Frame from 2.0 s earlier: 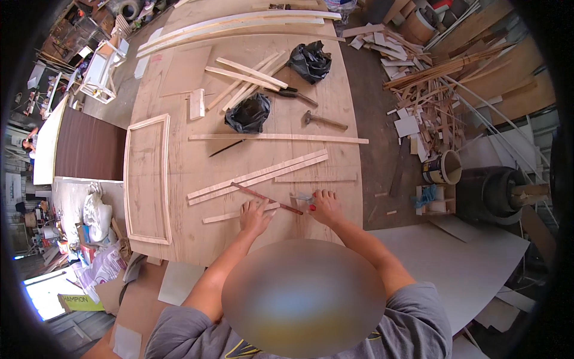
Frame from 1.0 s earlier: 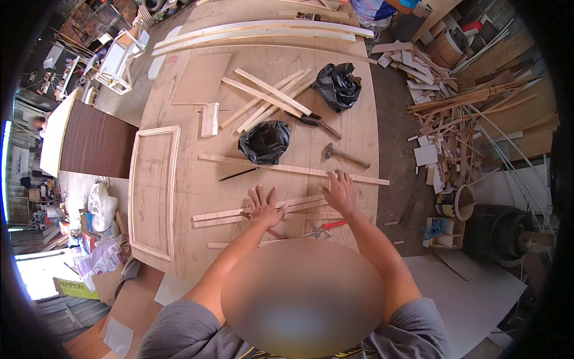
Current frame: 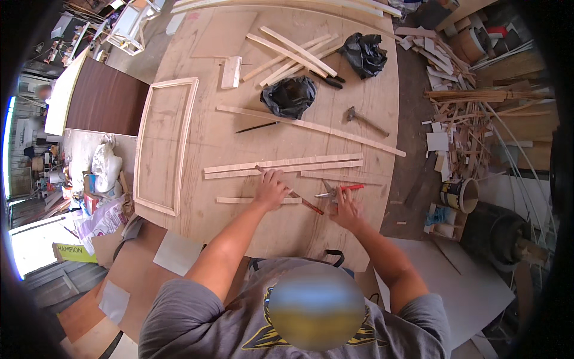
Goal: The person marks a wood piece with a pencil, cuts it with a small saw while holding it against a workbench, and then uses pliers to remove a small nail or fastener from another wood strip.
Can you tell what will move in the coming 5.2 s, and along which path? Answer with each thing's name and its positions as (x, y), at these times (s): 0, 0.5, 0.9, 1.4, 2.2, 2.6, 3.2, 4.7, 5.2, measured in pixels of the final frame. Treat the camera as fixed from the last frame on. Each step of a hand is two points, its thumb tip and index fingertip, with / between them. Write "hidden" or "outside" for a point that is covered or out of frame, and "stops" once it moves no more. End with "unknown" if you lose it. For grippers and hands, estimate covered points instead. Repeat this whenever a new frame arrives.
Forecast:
red-handled pliers: (334, 192) (338, 199) (334, 162) (314, 147) (313, 138) stops
reddish hacksaw blade: (291, 192) (292, 198) (291, 164) (279, 150) stops
long thin wood strip: (314, 127) (314, 127) (314, 127) (314, 127) (323, 120) (317, 62) (325, 65) stops
small metal chisel-like tool: (335, 208) hidden hidden hidden hidden hidden hidden (453, 219) (381, 315)
pale medium-length wood strip: (284, 162) (284, 162) (284, 162) (284, 162) (284, 162) (284, 162) (283, 167) (319, 260) outside
left hand: (288, 192)/(285, 181) (282, 196)/(279, 188) (272, 173)/(268, 168) (282, 159)/(274, 152) (281, 159)/(275, 150) (278, 160)/(273, 152) (293, 176)/(289, 164) (263, 216)/(259, 209) (332, 263)/(344, 252)
right hand: (334, 211)/(339, 193) (338, 210)/(344, 192) (336, 176)/(338, 155) (328, 141)/(332, 133) (340, 123)/(336, 119) (344, 68)/(342, 58) (355, 168)/(361, 163) (428, 188)/(428, 183) (376, 277)/(382, 263)

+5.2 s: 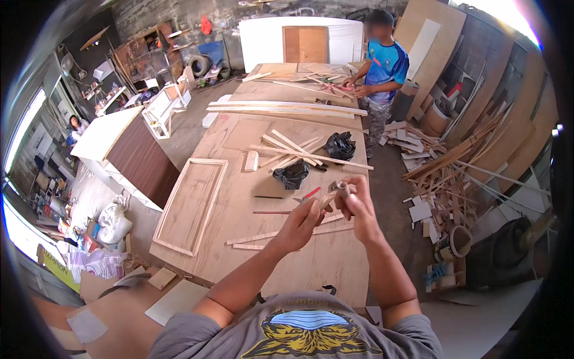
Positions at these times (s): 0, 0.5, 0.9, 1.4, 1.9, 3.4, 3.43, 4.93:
small metal chisel-like tool: (343, 189) (368, 196) (352, 212) (347, 221) (340, 227) (340, 249) (342, 245) (336, 241)
pale medium-length wood strip: (323, 203) (349, 215) (339, 222) (328, 229) (322, 235) (321, 255) (321, 256) (313, 244)
left hand: (319, 205)/(327, 210) (345, 217)/(349, 215) (338, 224)/(338, 217) (333, 235)/(330, 222) (327, 239)/(323, 230) (323, 259)/(320, 252) (323, 258)/(320, 252) (313, 242)/(312, 255)
right hand: (342, 197)/(342, 189) (372, 202)/(371, 190) (360, 216)/(356, 206) (352, 227)/(346, 218) (347, 229)/(343, 221) (342, 257)/(339, 246) (344, 255)/(341, 244) (340, 247)/(336, 235)

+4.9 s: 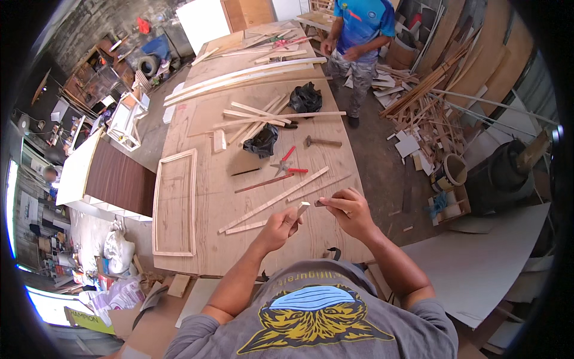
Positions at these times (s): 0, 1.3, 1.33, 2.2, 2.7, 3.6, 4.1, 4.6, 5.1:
small metal chisel-like tool: (321, 204) (316, 206) (315, 207) (322, 201) (308, 201) (309, 204) (312, 201) stops
pale medium-length wood strip: (297, 214) (295, 217) (295, 218) (295, 213) (287, 223) (291, 224) stops
right hand: (327, 209)/(318, 198) (324, 212)/(315, 203) (324, 212)/(315, 202) (327, 208)/(321, 196) (317, 206)/(309, 195) (318, 207)/(310, 196) (319, 207)/(312, 197) (317, 205)/(309, 194) (315, 208)/(307, 197)

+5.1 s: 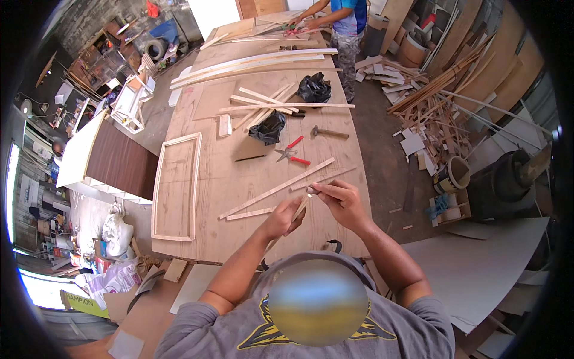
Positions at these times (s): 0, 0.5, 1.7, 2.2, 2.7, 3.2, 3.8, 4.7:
small metal chisel-like tool: (314, 189) (310, 199) (314, 194) (315, 184) (333, 192) (362, 183) (371, 165) (356, 155)
pale medium-length wood strip: (296, 214) (293, 216) (293, 216) (291, 202) (255, 177) (268, 185) (286, 192) (313, 176)
left hand: (298, 197)/(299, 220) (297, 197)/(298, 219) (295, 197)/(293, 221) (289, 189)/(292, 208) (161, 157)/(193, 157) (165, 189)/(184, 183) (197, 211)/(209, 209) (321, 175)/(329, 175)
right hand: (320, 199)/(313, 187) (321, 200)/(313, 189) (322, 200)/(314, 188) (322, 191)/(315, 181) (329, 194)/(329, 189) (357, 184)/(361, 180) (361, 173)/(362, 170) (348, 168)/(347, 151)

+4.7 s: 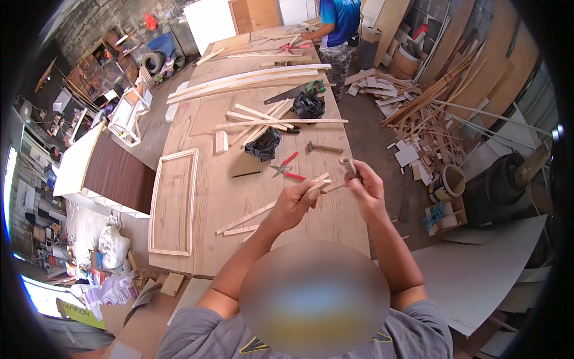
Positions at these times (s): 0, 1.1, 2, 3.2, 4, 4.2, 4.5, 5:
small metal chisel-like tool: (351, 170) (324, 177) (324, 180) (322, 199) (320, 200) (321, 197) (319, 194) (321, 192)
pale medium-length wood strip: (309, 191) (292, 199) (287, 210) (259, 213) (263, 218) (264, 220) (269, 227) (286, 216)
left hand: (318, 190)/(325, 189) (306, 183)/(308, 192) (305, 191)/(304, 198) (308, 203)/(303, 202) (305, 203)/(300, 206) (305, 203)/(301, 206) (303, 200)/(301, 206) (301, 196)/(302, 211)
right hand: (343, 183)/(343, 166) (339, 182)/(334, 164) (330, 191)/(324, 174) (331, 200)/(326, 188) (327, 202)/(321, 190) (328, 203)/(322, 190) (328, 201)/(323, 187) (330, 200)/(325, 186)

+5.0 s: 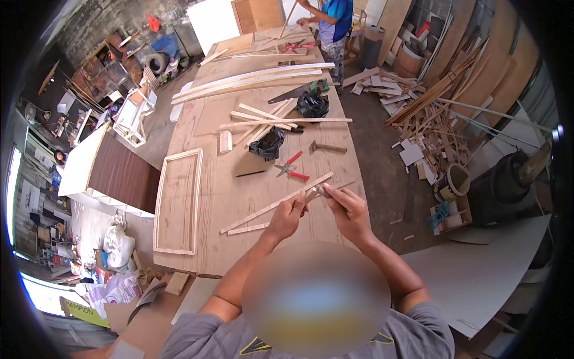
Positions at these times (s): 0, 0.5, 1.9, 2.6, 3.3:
small metal chisel-like tool: (323, 191) (326, 187) (322, 190) (330, 190) (381, 203)
pale medium-length wood strip: (289, 215) (297, 208) (299, 205) (307, 208) (294, 236)
left hand: (303, 195)/(305, 210) (304, 194)/(307, 210) (303, 194)/(306, 211) (311, 197)/(315, 215) (281, 244)/(274, 239)
right hand: (332, 198)/(327, 185) (332, 194)/(328, 181) (328, 193)/(324, 182) (323, 196)/(322, 194) (375, 202)/(374, 206)

